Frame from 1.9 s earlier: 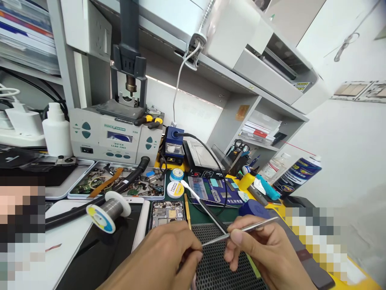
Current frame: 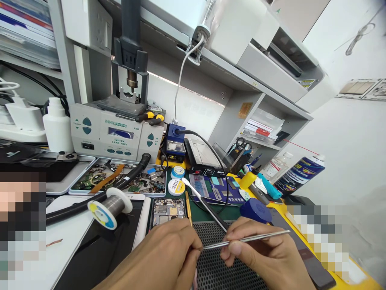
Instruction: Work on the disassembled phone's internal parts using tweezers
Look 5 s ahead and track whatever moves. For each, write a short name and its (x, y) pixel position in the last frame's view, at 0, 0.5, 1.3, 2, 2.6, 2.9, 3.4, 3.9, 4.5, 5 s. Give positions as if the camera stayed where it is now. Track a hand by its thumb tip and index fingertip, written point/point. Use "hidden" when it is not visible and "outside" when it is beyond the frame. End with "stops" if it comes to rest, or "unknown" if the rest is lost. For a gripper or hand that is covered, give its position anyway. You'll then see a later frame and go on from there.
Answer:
metal tweezers: (245, 240) (247, 240) (238, 249) (221, 258) (221, 260) (220, 261) (222, 259) (224, 268) (226, 260) (226, 253)
left hand: (187, 252)/(198, 264) (186, 250)/(197, 260) (197, 211)/(195, 231) (194, 205)/(189, 228) (193, 212)/(189, 230) (195, 214)/(192, 231) (194, 215)/(193, 232) (196, 219)/(193, 236) (197, 219)/(195, 237) (194, 255)/(197, 263)
right hand: (228, 243)/(227, 241) (231, 243)/(229, 243) (217, 254)/(215, 253) (203, 264)/(198, 269) (202, 266)/(198, 271) (200, 267)/(197, 274) (204, 265)/(200, 269) (204, 274)/(200, 278) (204, 269)/(207, 269) (223, 250)/(225, 253)

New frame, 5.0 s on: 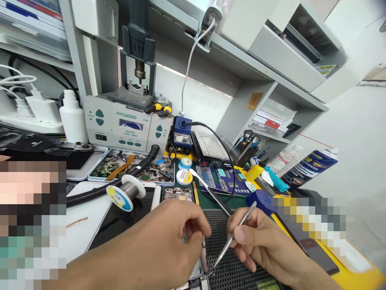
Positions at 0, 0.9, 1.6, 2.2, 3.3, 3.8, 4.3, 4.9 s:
metal tweezers: (234, 236) (232, 240) (233, 241) (234, 240) (237, 243) (252, 254) (258, 260) (254, 259)
left hand: (204, 237)/(206, 244) (191, 258)/(197, 273) (189, 259)/(196, 273) (191, 256)/(198, 272) (191, 254)/(199, 273) (192, 257)/(199, 274) stops
right hand: (232, 233)/(233, 237) (225, 257)/(227, 248) (227, 254)/(227, 248) (227, 254)/(228, 247) (227, 267)/(226, 252) (230, 273)/(229, 267) (230, 282)/(227, 275) (230, 275)/(230, 271)

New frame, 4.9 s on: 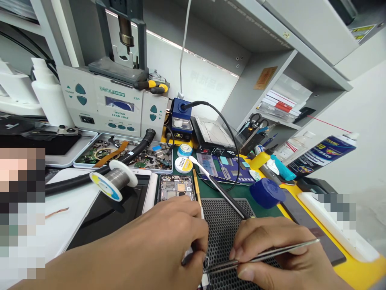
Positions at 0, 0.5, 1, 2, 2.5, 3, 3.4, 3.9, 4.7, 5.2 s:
metal tweezers: (263, 256) (263, 255) (263, 255) (265, 257) (263, 280) (260, 256) (258, 242) (256, 238) (257, 248) (259, 251)
right hand: (234, 271)/(235, 269) (233, 272)/(235, 270) (234, 269)/(236, 268) (232, 270)/(234, 268) outside/(230, 281) unknown

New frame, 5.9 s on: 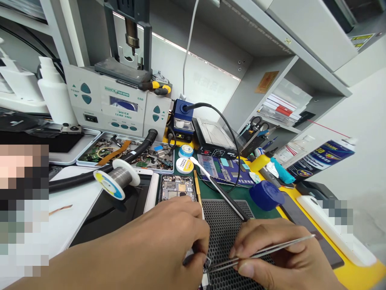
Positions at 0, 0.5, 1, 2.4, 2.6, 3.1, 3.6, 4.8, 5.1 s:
metal tweezers: (261, 254) (261, 254) (264, 258) (272, 268) (272, 271) (274, 269) (274, 273) (263, 264) (265, 266)
left hand: (193, 253)/(200, 270) (220, 264)/(219, 259) (210, 261)/(213, 264) (215, 263)/(215, 263) (198, 254)/(202, 272) (211, 265)/(212, 267) (195, 255)/(198, 273) (198, 256)/(199, 272) (197, 258)/(198, 277)
right hand: (232, 264)/(234, 264) (234, 270)/(237, 269) (233, 271)/(236, 271) outside/(234, 289) outside/(232, 289) (239, 287)/(234, 286) outside/(236, 287) (230, 277)/(230, 275) (228, 274)/(227, 276)

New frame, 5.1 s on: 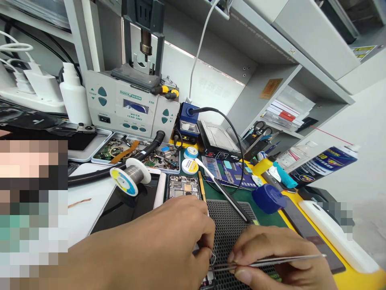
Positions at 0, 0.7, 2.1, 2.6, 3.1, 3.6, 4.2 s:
metal tweezers: (268, 262) (270, 264) (263, 245) (256, 241) (249, 244) (215, 241) hidden
left hand: (203, 254)/(204, 271) (205, 252)/(202, 262) (207, 253)/(204, 263) (206, 255)/(203, 265) (201, 259)/(206, 268) (188, 267)/(198, 263) (198, 262)/(202, 271)
right hand: (232, 269)/(233, 269) (235, 274)/(235, 273) (230, 258)/(234, 266) (226, 258)/(227, 266) (222, 266)/(219, 274) (219, 258)/outside unknown

